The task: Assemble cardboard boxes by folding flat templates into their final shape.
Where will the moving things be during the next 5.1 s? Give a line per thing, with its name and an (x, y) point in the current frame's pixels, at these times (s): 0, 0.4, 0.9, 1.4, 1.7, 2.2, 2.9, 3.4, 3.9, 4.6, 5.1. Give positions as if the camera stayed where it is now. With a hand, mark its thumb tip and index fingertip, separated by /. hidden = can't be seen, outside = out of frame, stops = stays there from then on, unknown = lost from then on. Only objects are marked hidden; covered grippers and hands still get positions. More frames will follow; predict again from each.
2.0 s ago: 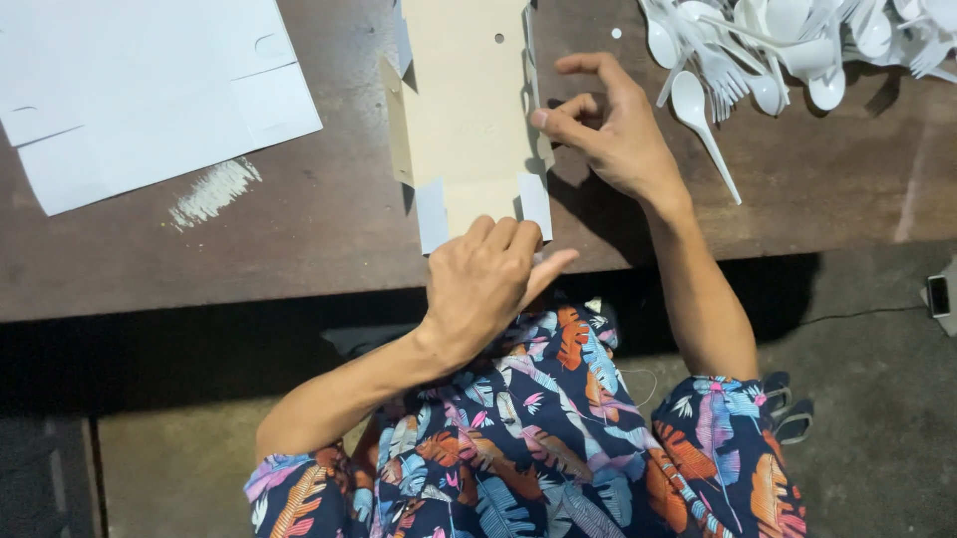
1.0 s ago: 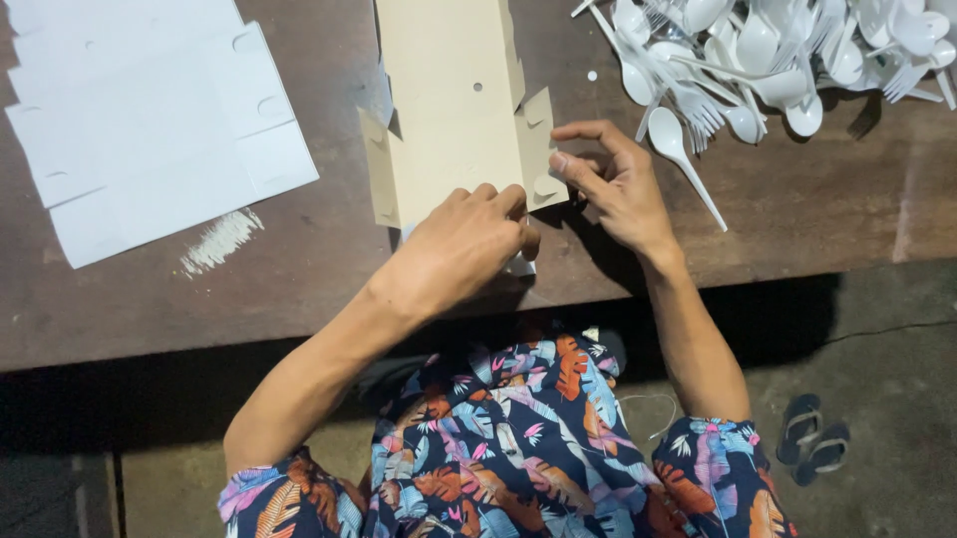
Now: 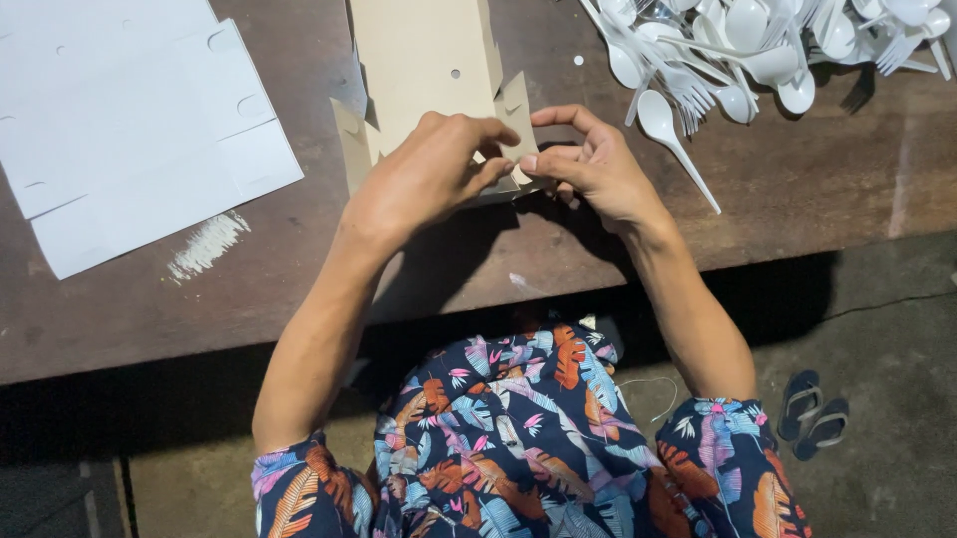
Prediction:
white and tan folding cardboard box: (434, 93) (434, 94) (434, 96) (430, 99) (430, 101) (432, 103) (430, 106) (398, 104) (382, 115) (376, 110) (376, 107)
left hand: (501, 163)/(512, 151) (524, 158)/(507, 131) (524, 158)/(516, 151) (521, 156)/(516, 149) (526, 157)/(518, 152) (499, 159)/(519, 142) (516, 157)/(515, 143) (337, 177)/(334, 192) (332, 196)/(354, 218) (346, 206)/(358, 214) (342, 214)/(355, 207)
right hand: (528, 167)/(535, 121) (526, 155)/(545, 117) (528, 148)/(549, 112) (529, 157)/(543, 129) (529, 158)/(544, 129) (552, 158)/(545, 136) (528, 153)/(529, 139) (372, 182)/(383, 152) (353, 200)/(344, 181) (357, 199)/(347, 173) (366, 197)/(351, 171)

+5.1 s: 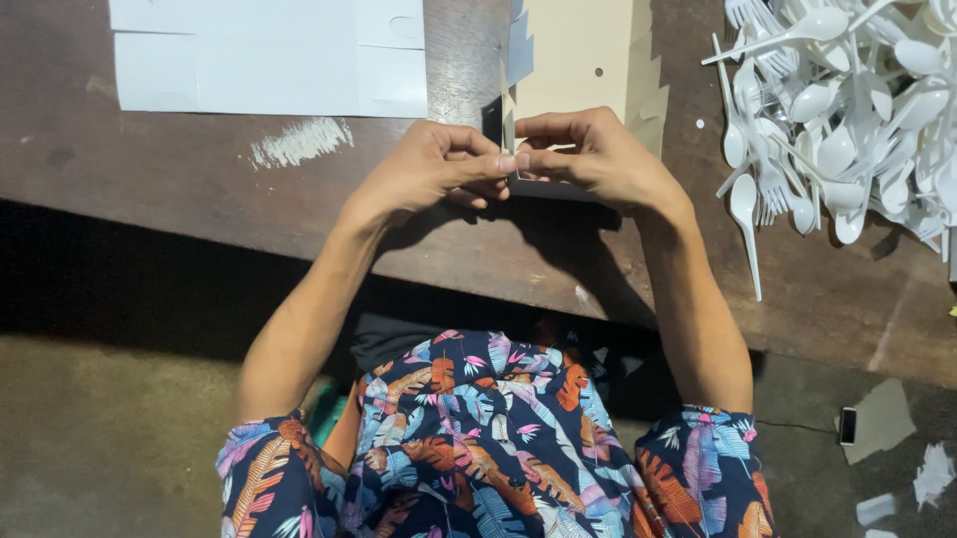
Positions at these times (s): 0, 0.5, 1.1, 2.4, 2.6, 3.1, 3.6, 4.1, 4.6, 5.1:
white and tan folding cardboard box: (577, 87) (583, 85) (603, 84) (619, 49) (617, 48) (612, 53) (613, 59) (615, 62) (632, 72) (640, 60)
left hand: (514, 167)/(510, 166) (539, 156)/(501, 139) outside/(553, 4) (667, 105)/(653, 89) (668, 106)/(667, 88) (666, 122)/(664, 86) (664, 119)/(664, 95) (666, 131)/(677, 102) (556, 76)/(530, 48) (554, 80)/(538, 84)
right hand: (521, 160)/(509, 132) (521, 157)/(512, 124) (669, 85)/(684, 83) (678, 85)/(665, 107) (673, 89)/(661, 102) (668, 97)/(669, 112) (684, 103)/(668, 102) (681, 98)/(685, 96) (685, 138)/(702, 133) (575, 52)/(573, 47)

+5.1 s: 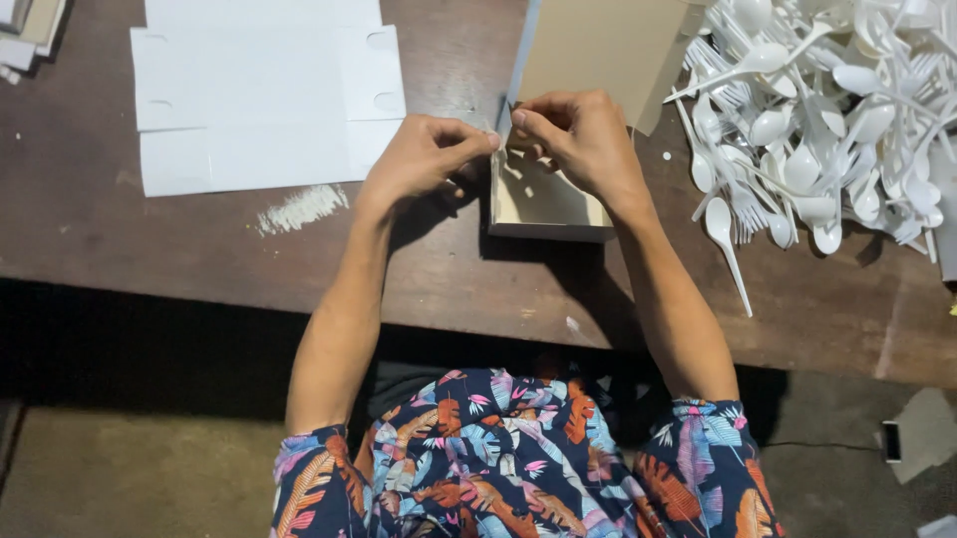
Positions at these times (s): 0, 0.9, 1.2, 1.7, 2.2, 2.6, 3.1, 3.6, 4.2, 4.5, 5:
white and tan folding cardboard box: (576, 120) (582, 115) (582, 115) (578, 121) (574, 118) (583, 122) (564, 131) (570, 121) (571, 118) (583, 141) (569, 140)
left hand: (500, 145)/(491, 147) (501, 131)/(492, 156) (505, 138)/(486, 165) (504, 150)/(490, 171) (523, 134)/(514, 123) (511, 139)/(519, 114) (495, 130)/(506, 96) (562, 98)/(521, 76) (741, 24)/(713, 21) (725, 36)/(722, 32) (677, 89)/(670, 77)
right hand: (518, 119)/(518, 114) (511, 126)/(507, 133) (507, 132)/(503, 137) (502, 136)/(499, 141) (512, 136)/(506, 156) (519, 146)/(513, 170) (707, 106)/(736, 117) (681, 78)/(708, 49) (689, 73)/(700, 52) (681, 83)/(686, 66) (681, 76)/(679, 71)

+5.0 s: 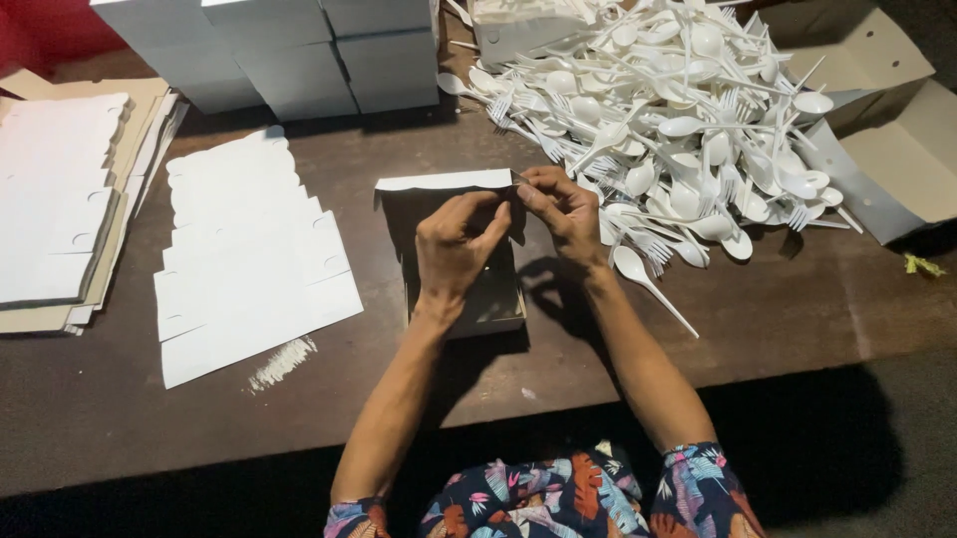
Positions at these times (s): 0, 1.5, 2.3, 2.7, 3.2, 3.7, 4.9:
left hand: (509, 203)/(499, 198) (493, 177)/(498, 186) (486, 172)/(488, 186) (494, 178)/(490, 190) (498, 180)/(496, 179) (495, 185)/(494, 183) (490, 189)/(487, 183)
right hand: (522, 190)/(521, 186) (501, 166)/(504, 177) (495, 188)/(500, 198) (500, 178)/(500, 185) (501, 176)/(504, 183) (500, 177)/(500, 182) (501, 185)/(504, 181)

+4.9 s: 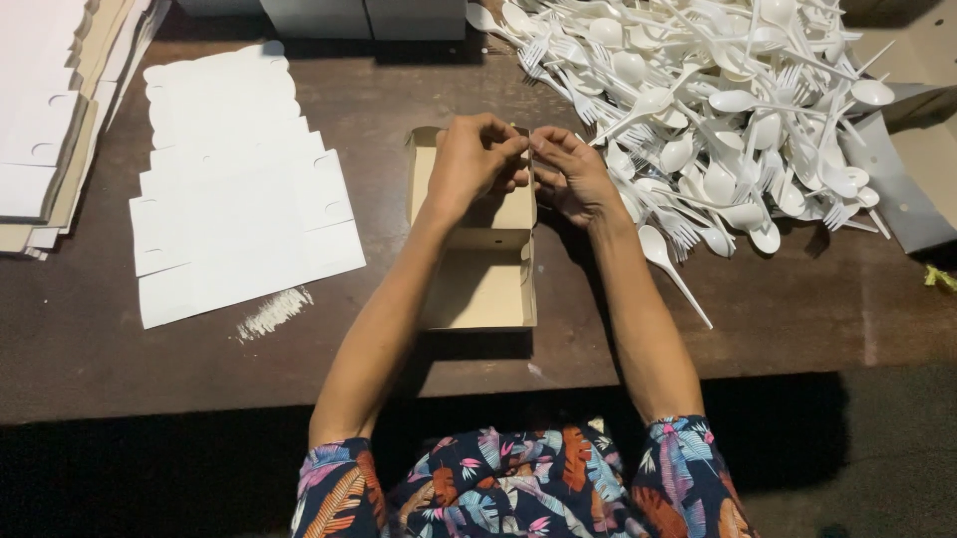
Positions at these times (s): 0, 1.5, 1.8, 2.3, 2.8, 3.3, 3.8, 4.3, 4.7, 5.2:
left hand: (530, 148)/(527, 141) (427, 149)/(428, 155) (432, 153)/(430, 149) (427, 150)/(432, 154) (433, 150)/(440, 148) (437, 149)/(441, 151) (440, 151)/(441, 152) (432, 141)/(430, 145) (433, 142)/(432, 148) (443, 149)/(431, 153)
right hand: (533, 143)/(536, 139) (438, 105)/(434, 109) (415, 115)/(426, 114) (441, 108)/(442, 100) (442, 143)/(439, 126) (442, 141)/(451, 129) (441, 142)/(448, 129) (439, 137)/(450, 119) (441, 140)/(454, 122) (442, 144)/(461, 126)

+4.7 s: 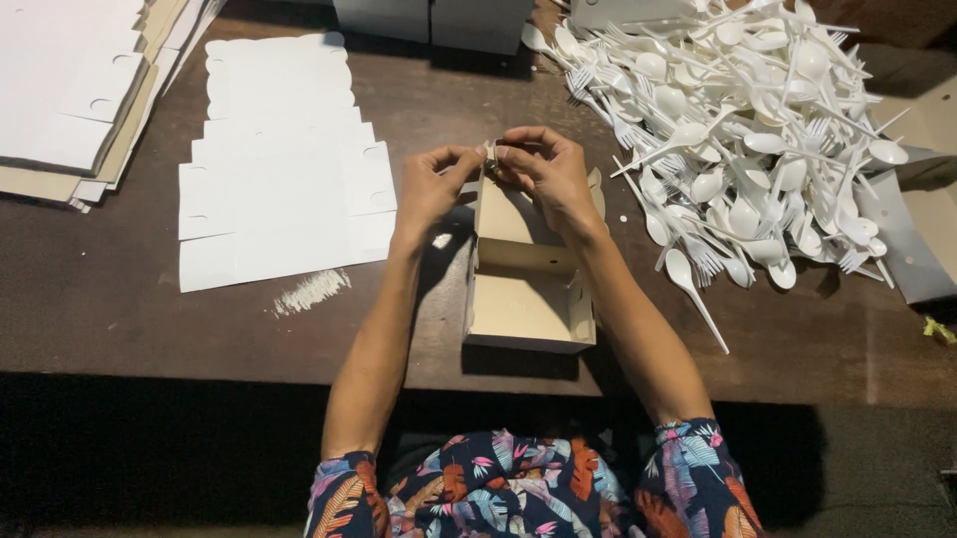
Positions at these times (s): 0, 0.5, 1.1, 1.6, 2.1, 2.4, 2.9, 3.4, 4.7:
white and tan folding cardboard box: (534, 253) (531, 252) (533, 252) (537, 253) (537, 242) (539, 220) (557, 238) (550, 245) (551, 235)
left hand: (491, 151)/(486, 157) (497, 159)/(484, 161) (487, 156)/(476, 161) (494, 159)/(486, 158) (482, 144)/(476, 141) (499, 133)/(488, 119) (502, 220)/(516, 179) (482, 278)/(498, 255) (519, 236)/(508, 226)
right hand: (495, 151)/(506, 135) (494, 154)/(512, 139) (499, 154)/(536, 137) (498, 160)/(539, 134) (598, 133)/(619, 124) (615, 143)/(618, 124) (621, 226)/(630, 184) (605, 286)/(604, 243) (609, 221)/(586, 228)

